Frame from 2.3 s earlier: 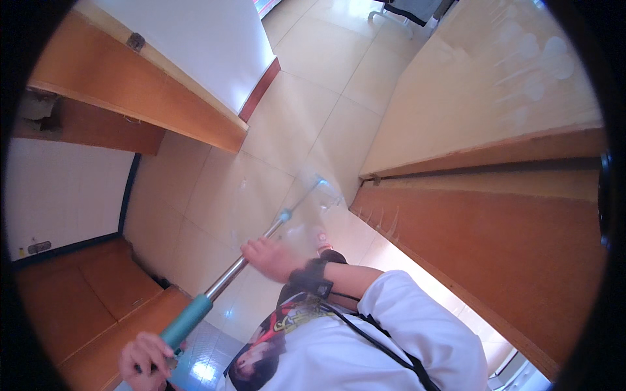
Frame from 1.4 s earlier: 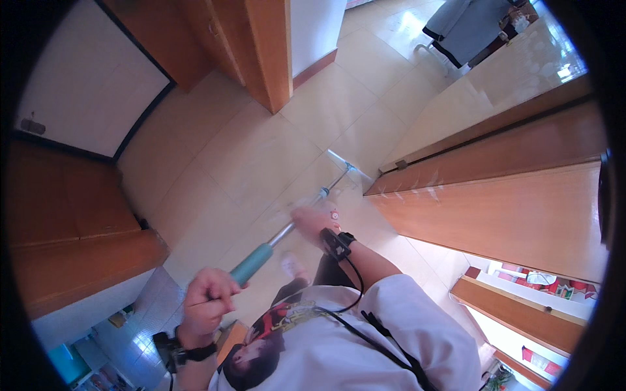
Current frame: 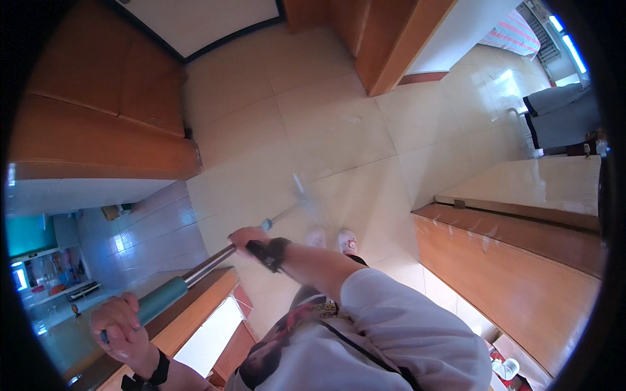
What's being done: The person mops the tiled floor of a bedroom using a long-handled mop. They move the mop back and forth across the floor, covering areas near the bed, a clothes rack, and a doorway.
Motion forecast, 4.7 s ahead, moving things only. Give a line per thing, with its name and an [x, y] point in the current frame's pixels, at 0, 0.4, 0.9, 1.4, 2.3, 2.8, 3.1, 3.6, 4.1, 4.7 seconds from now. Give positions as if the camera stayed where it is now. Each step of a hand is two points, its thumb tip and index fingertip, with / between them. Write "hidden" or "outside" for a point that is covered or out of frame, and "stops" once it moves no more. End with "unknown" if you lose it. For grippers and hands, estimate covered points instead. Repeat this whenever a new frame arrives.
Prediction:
long-handled squeegee mop with teal grip: [235, 247] [270, 220] [348, 145] [303, 149] [368, 108] [363, 166] [277, 205] [194, 267] [241, 269] [278, 217]
left hand: [114, 333]/[123, 331] [161, 312]/[163, 300] [298, 183]/[303, 179] [131, 217]/[154, 233] [356, 85]/[355, 107] [309, 211]/[312, 211] [193, 271]/[200, 275] [117, 352]/[130, 355] [165, 332]/[167, 334] [119, 350]/[134, 356]
right hand: [238, 245]/[238, 244] [291, 210]/[292, 206] [348, 154]/[349, 154] [294, 181]/[291, 176] [349, 145]/[345, 144] [357, 182]/[359, 184] [287, 214]/[288, 212] [218, 269]/[217, 265] [264, 268]/[264, 266] [261, 238]/[257, 235]

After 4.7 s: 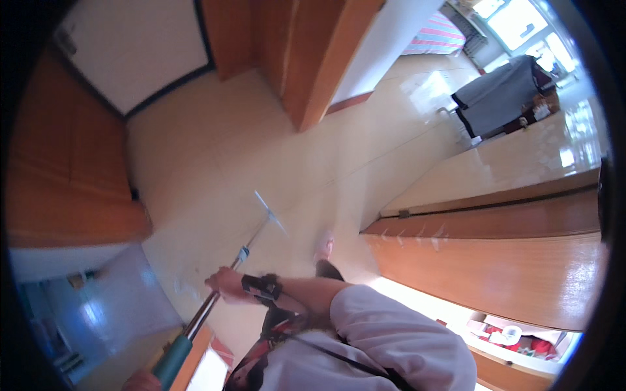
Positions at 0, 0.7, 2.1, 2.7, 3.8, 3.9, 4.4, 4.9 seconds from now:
long-handled squeegee mop with teal grip: [230, 272] [426, 123] [463, 58] [471, 59] [479, 59] [482, 63] [490, 68] [489, 73]
left hand: outside [451, 117]/[433, 127] [452, 47]/[452, 49] [456, 40]/[455, 41] [439, 26]/[438, 26] [436, 29]/[433, 29] [447, 38]/[445, 38] [450, 42]/[447, 42]
right hand: [220, 291]/[217, 289] [380, 133]/[378, 135] [461, 62]/[462, 64] [469, 61]/[470, 62] [476, 61]/[476, 61] [479, 64]/[478, 65] [488, 69]/[487, 70] [488, 75]/[487, 76]

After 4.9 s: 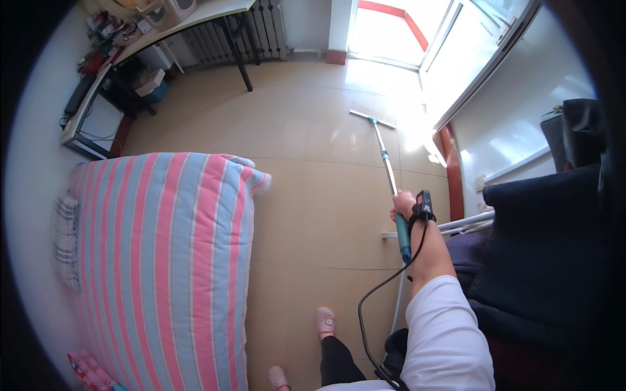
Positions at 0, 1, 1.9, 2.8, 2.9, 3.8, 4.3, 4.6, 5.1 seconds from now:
long-handled squeegee mop with teal grip: [387, 166] [337, 335] [333, 124] [325, 363] [325, 372] [280, 147] [282, 157] [291, 218] [304, 376]
left hand: outside outside/[207, 390] outside outside outside outside outside outside outside
right hand: [393, 195]/[392, 198] [355, 383]/[355, 382] [348, 144]/[349, 148] outside outside [295, 181]/[297, 183] [309, 187]/[311, 191] [325, 256]/[328, 258] outside

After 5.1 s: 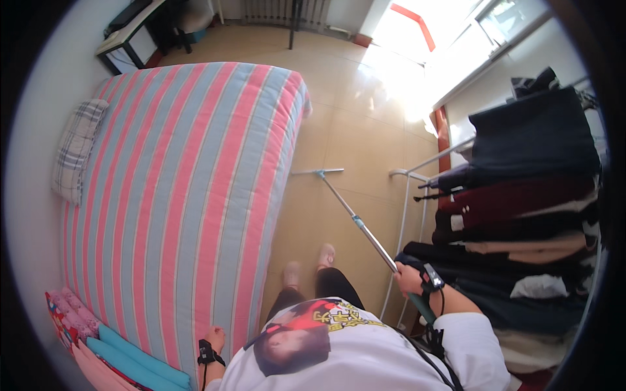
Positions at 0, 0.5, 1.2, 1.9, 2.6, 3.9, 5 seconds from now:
long-handled squeegee mop with teal grip: [368, 233] [392, 323] [414, 281] [367, 367] [395, 271] [373, 322] [392, 321]
left hand: [221, 329]/[221, 328] [247, 308]/[246, 305] [245, 360]/[243, 359] [222, 338]/[222, 337] [231, 361]/[229, 359] [256, 358]/[255, 354] [236, 350]/[235, 349]
right hand: [397, 275]/[397, 275] [408, 365]/[408, 355] [421, 315]/[419, 313] outside [385, 305]/[389, 298] [367, 369]/[373, 359] [408, 363]/[410, 361]

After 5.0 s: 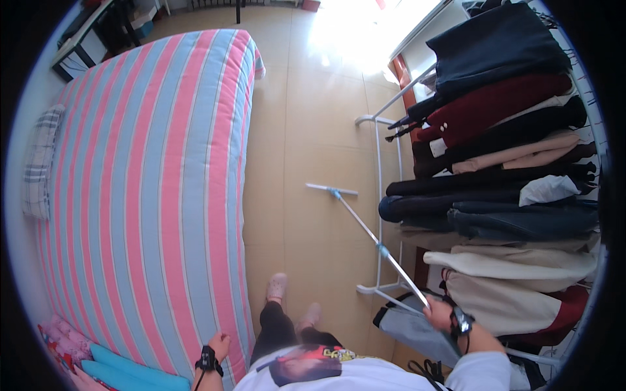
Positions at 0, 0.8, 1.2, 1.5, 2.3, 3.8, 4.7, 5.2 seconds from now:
long-handled squeegee mop with teal grip: [394, 263] [373, 339] [378, 295] [381, 230] [398, 235] [354, 210] [333, 317] [333, 384]
left hand: [227, 337]/[226, 336] [232, 323]/[231, 321] [228, 325]/[226, 323] [226, 334]/[224, 332] [263, 346]/[262, 344] outside outside outside
right hand: [426, 309]/[428, 306] [394, 389]/[399, 374] [392, 351]/[396, 338] [382, 278]/[388, 267] [403, 276]/[407, 266] [351, 246]/[351, 238] [356, 339]/[357, 332] outside/[347, 389]

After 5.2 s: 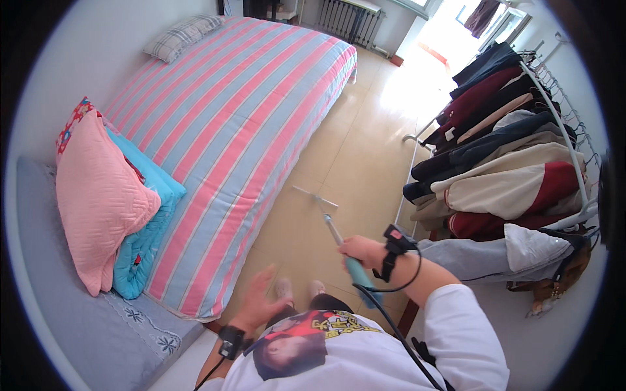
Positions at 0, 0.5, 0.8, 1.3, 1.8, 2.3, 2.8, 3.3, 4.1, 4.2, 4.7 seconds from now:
long-handled squeegee mop with teal grip: [334, 230] [332, 233] [340, 219] [310, 287] outside [274, 386] [333, 386] [392, 243] [371, 245] [358, 254] [368, 260]
left hand: [282, 300]/[270, 276] [350, 311]/[351, 310] [365, 301]/[369, 298] [364, 372]/[363, 371] outside outside outside [415, 313]/[418, 313] [400, 303]/[401, 308] [389, 316]/[387, 322] [373, 328]/[370, 332]
right hand: [339, 258]/[341, 259] [323, 254]/[318, 248] [333, 239]/[327, 236] [312, 290]/[308, 287] [308, 379]/[305, 379] [274, 367]/[272, 368] [333, 372]/[329, 376] [378, 241]/[376, 238] [350, 243]/[346, 239] [337, 250]/[336, 249] [342, 259]/[341, 259]

